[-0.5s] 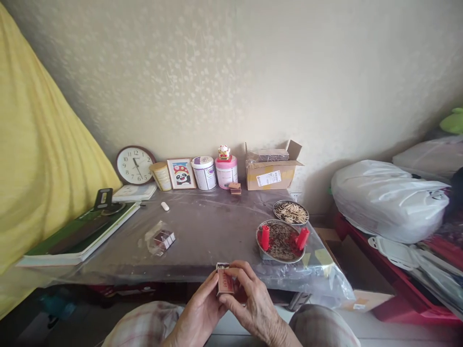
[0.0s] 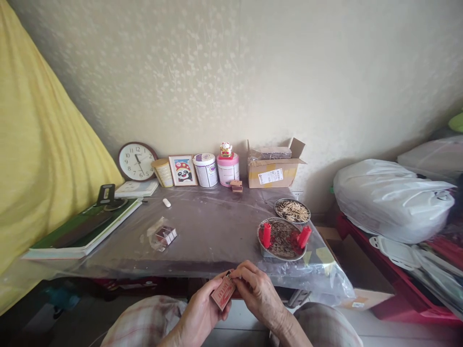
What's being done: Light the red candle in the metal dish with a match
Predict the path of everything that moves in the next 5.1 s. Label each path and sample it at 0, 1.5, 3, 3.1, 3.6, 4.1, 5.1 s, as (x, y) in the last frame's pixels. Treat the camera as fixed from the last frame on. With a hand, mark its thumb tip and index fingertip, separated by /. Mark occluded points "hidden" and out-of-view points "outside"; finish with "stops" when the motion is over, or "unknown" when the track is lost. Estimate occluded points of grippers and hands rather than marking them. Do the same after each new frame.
small red matchbox: (224, 292) (222, 300) (221, 301) (221, 301) (223, 305) stops
left hand: (222, 278)/(232, 277) (221, 283)/(234, 280) (221, 284)/(234, 279) (221, 284)/(234, 279) (224, 287)/(236, 288) stops
right hand: (236, 278)/(229, 282) (233, 290)/(233, 299) (233, 289)/(228, 296) (233, 290)/(230, 299) (234, 295)/(234, 306) (234, 294)/(232, 303) (244, 298)/(239, 303)

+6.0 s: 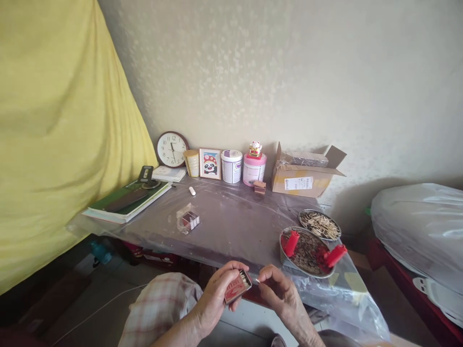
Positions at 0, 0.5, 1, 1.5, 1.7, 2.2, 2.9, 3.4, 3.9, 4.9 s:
small red matchbox: (237, 286) (237, 282) (237, 276) (242, 272) (247, 271) (251, 270) (250, 265) (251, 266) (250, 272) (245, 270)
wooden matchstick: (255, 280) (247, 277) (240, 284) (247, 277) (253, 275) (260, 268) (258, 267) (258, 269) (259, 274) (265, 273)
left hand: (238, 269)/(247, 271) (239, 264)/(247, 266) (236, 260)/(241, 262) (243, 266)/(248, 258) (245, 269)/(249, 256) (247, 267)/(251, 258) (248, 266)/(249, 259) (246, 264)/(250, 259) (247, 271)/(250, 264) (244, 270)/(247, 266)
right hand: (258, 283)/(260, 286) (249, 281)/(249, 285) (243, 287)/(241, 289) (249, 281)/(248, 283) (259, 273)/(258, 273) (266, 268)/(264, 266) (266, 276)/(262, 273) (267, 279)/(261, 275) (268, 286)/(262, 280) (274, 289)/(269, 285)

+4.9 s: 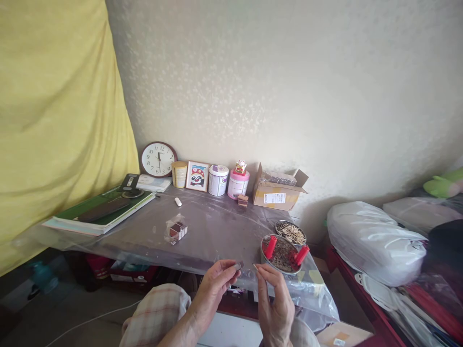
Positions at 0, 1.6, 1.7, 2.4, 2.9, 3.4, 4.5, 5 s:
small red matchbox: (236, 268) (227, 253) (226, 251) (232, 260) stops
wooden matchstick: (252, 267) hidden (287, 255) (284, 246) (282, 242) (280, 241) (281, 240) (323, 239)
left hand: (235, 267)/(237, 265) (226, 250)/(228, 250) (225, 249)/(226, 248) (230, 256)/(229, 256) stops

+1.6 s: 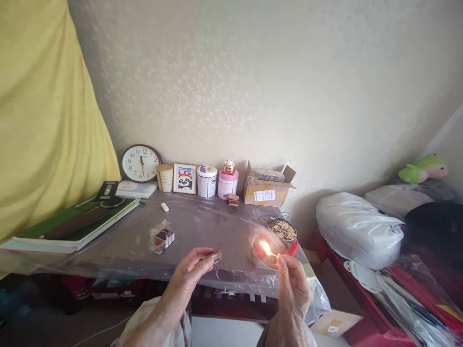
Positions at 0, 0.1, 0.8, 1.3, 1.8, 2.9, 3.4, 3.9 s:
small red matchbox: (215, 257) (214, 255) (222, 264) stops
wooden matchstick: hidden (277, 253) (274, 244) (272, 239) (271, 238) (272, 238) (312, 232) (297, 243)
left hand: (214, 255)/(216, 254) (212, 254)/(214, 252) (220, 260)/(219, 260) (220, 259)/(221, 260) stops

